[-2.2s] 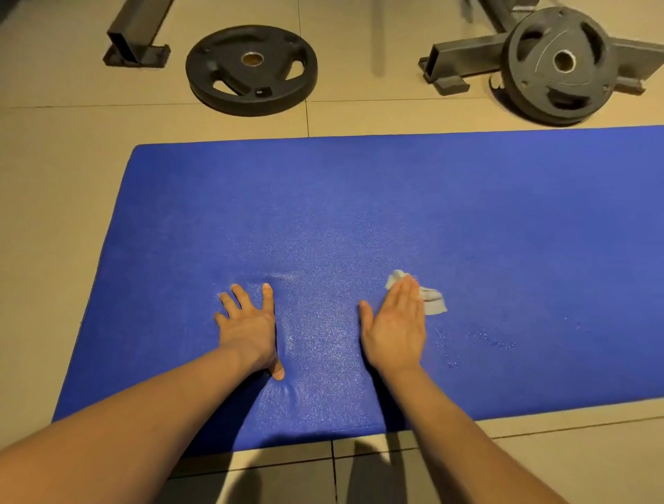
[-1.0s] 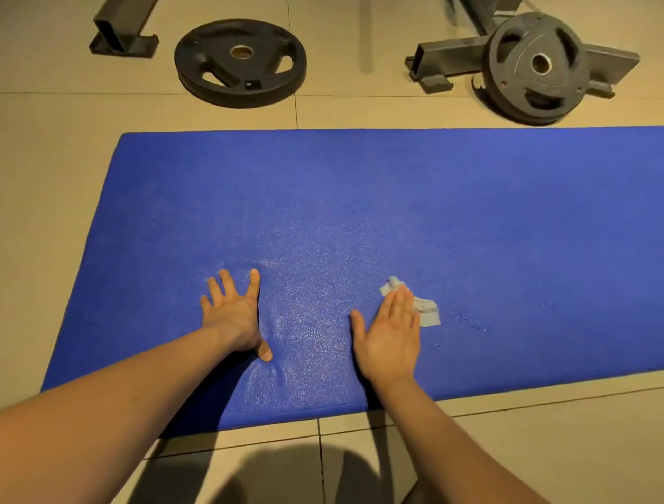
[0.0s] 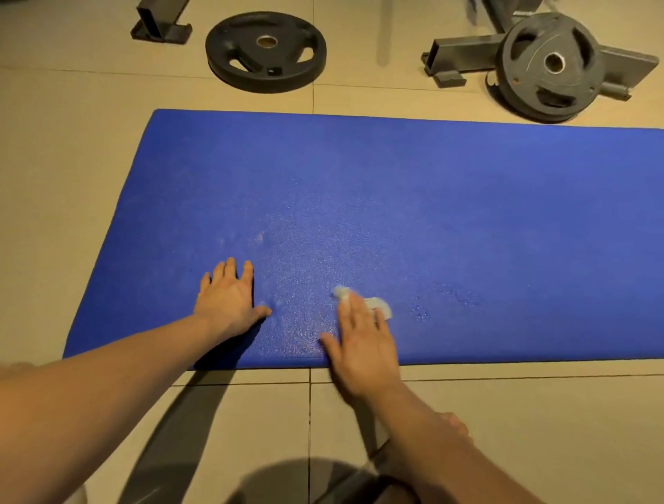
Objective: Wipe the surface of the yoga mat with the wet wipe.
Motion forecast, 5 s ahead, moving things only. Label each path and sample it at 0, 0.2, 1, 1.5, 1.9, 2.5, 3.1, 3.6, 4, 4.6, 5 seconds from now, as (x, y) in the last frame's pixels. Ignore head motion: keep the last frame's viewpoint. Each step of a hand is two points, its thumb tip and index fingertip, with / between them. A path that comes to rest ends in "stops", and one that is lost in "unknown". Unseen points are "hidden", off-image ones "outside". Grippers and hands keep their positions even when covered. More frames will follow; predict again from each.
white wet wipe: (362, 302) (435, 302) (410, 302) (351, 326) (404, 314) (392, 340) (321, 369) (334, 344) (307, 362) (323, 350) (370, 351)
left hand: (275, 306)/(246, 257) (301, 350)/(273, 290) (286, 349)/(277, 314) (288, 350)/(275, 310) (291, 356)/(275, 316) (291, 354)/(275, 305) stops
right hand: (325, 330)/(343, 296) (391, 308)/(421, 293) (401, 329)/(407, 310) (354, 330)/(357, 327) (405, 329)/(399, 326) (405, 339)/(408, 333) (333, 392)/(330, 375) (330, 346)/(334, 343) (310, 365)/(312, 359) (322, 351)/(328, 344) (377, 348)/(378, 344)

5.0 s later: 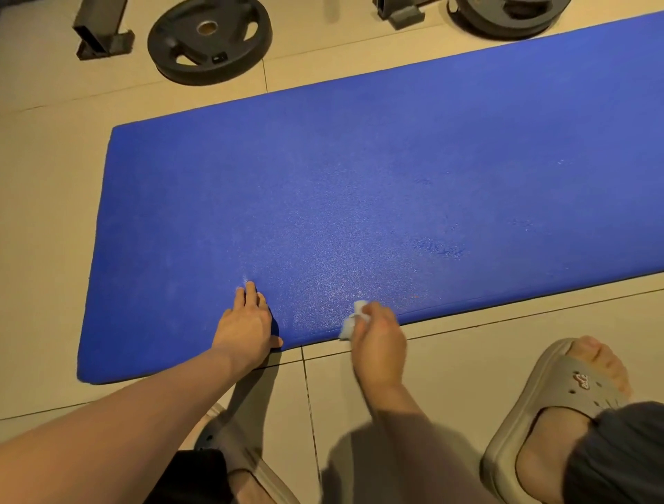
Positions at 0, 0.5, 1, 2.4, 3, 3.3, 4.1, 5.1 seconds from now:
white wet wipe: (355, 319) (384, 311) (431, 299) (439, 292) (421, 282) (474, 264) (391, 257) (472, 220)
left hand: (283, 337)/(258, 292) (282, 336)/(259, 292) (309, 325)/(286, 297) (349, 324)/(326, 249) (350, 324)/(326, 249) (349, 323)/(325, 249) (347, 321)/(323, 245) (344, 321)/(322, 242)
right hand: (361, 315)/(363, 311) (384, 317)/(387, 314) (433, 304)/(434, 305) (445, 294)/(442, 302) (425, 291)/(427, 290) (480, 280)/(484, 281) (396, 280)/(393, 266) (448, 254)/(471, 227)

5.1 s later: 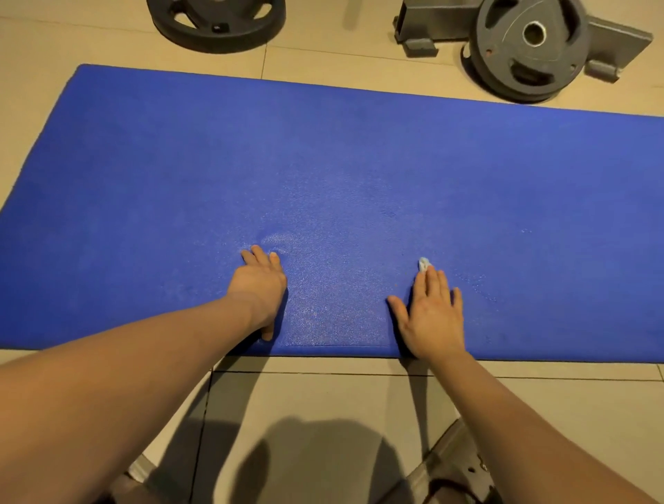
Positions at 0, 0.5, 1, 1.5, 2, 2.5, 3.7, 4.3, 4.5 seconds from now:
white wet wipe: (424, 266) (393, 259) (335, 244) (334, 230) (397, 217) (407, 214) (306, 207) (330, 217) (331, 234)
left hand: (268, 339)/(269, 248) (268, 339)/(268, 248) (270, 337)/(269, 246) (273, 338)/(270, 243) (270, 339)/(270, 244) (272, 335)/(271, 243) (269, 333)/(270, 242) (271, 332)/(272, 242) (271, 321)/(271, 244)
right hand: (392, 294)/(423, 273) (386, 288)/(400, 265) (322, 283)/(340, 248) (306, 264)/(336, 236) (367, 238)/(395, 228) (395, 243)/(408, 221) (305, 237)/(311, 211) (309, 246)/(329, 224) (335, 251)/(329, 219)

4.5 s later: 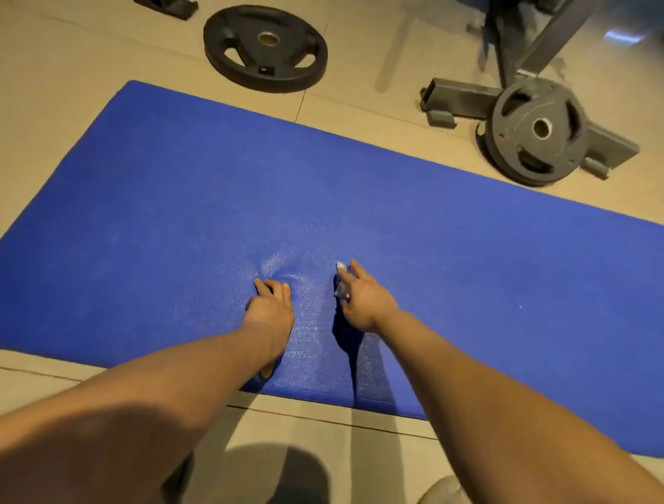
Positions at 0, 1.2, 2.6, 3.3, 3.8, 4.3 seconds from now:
white wet wipe: (341, 281) (358, 269) (444, 287) (436, 310) (483, 338) (427, 340)
left hand: (271, 357)/(283, 281) (406, 316)/(362, 277) (470, 337)/(443, 295) (465, 366)/(436, 319) (524, 403)/(490, 345) (475, 407)/(436, 350)
right hand: (343, 298)/(341, 265) (473, 344)/(500, 286) (510, 359)/(500, 279) stops

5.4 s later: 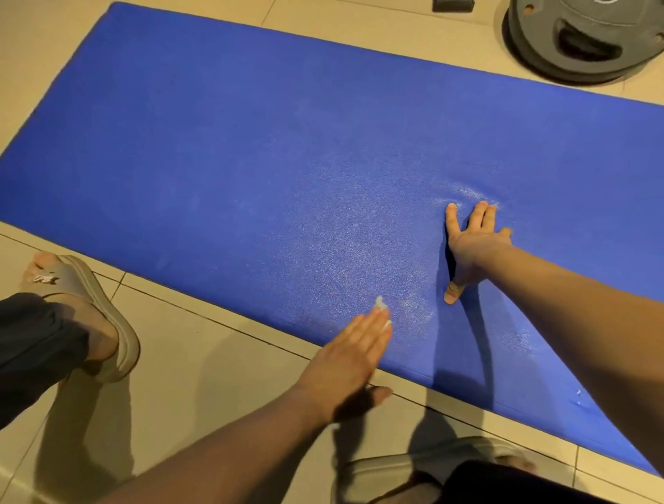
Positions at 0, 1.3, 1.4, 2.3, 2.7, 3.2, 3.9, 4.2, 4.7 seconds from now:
white wet wipe: (382, 309) (316, 320) (320, 321) (313, 324) (375, 355) (391, 364) (427, 371) stops
left hand: (387, 385)/(384, 321) (323, 315)/(316, 312) (326, 321)/(316, 307) (312, 319)/(307, 322) (373, 357)/(369, 356) (390, 362)/(387, 363) (415, 371)/(422, 378) (435, 381)/(419, 365) (418, 369)/(410, 361)
right hand: (440, 304)/(453, 202) (436, 327)/(443, 250) (438, 324)/(444, 249) (437, 321)/(443, 250) (436, 325)/(443, 251) (436, 325)/(443, 251) (484, 397)/(515, 308) (483, 386)/(515, 302) (478, 379)/(517, 304)

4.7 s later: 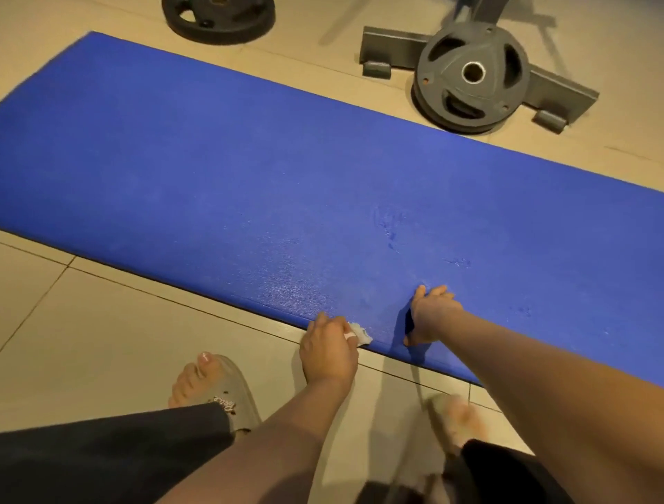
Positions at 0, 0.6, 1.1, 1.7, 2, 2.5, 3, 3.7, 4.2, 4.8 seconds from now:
white wet wipe: (359, 334) (423, 355) (404, 340) (405, 330) (373, 316) (413, 320) (392, 297) (369, 289) (368, 269) (355, 259)
left hand: (349, 330)/(343, 325) (416, 353)/(414, 361) (398, 338)/(399, 341) (397, 333)/(403, 334) (357, 323)/(370, 321) (424, 372)/(416, 326) (419, 357)/(400, 303) (367, 306)/(349, 282) (394, 304)/(357, 265) (378, 294)/(343, 255)
right hand: (398, 340)/(425, 281) (433, 340)/(438, 289) (434, 340)/(436, 291) (434, 339)/(435, 289) (434, 338)/(435, 289) (433, 337)/(435, 288) (432, 336)/(434, 289) (432, 336)/(434, 288) (432, 336)/(434, 288) (431, 340)/(467, 285)

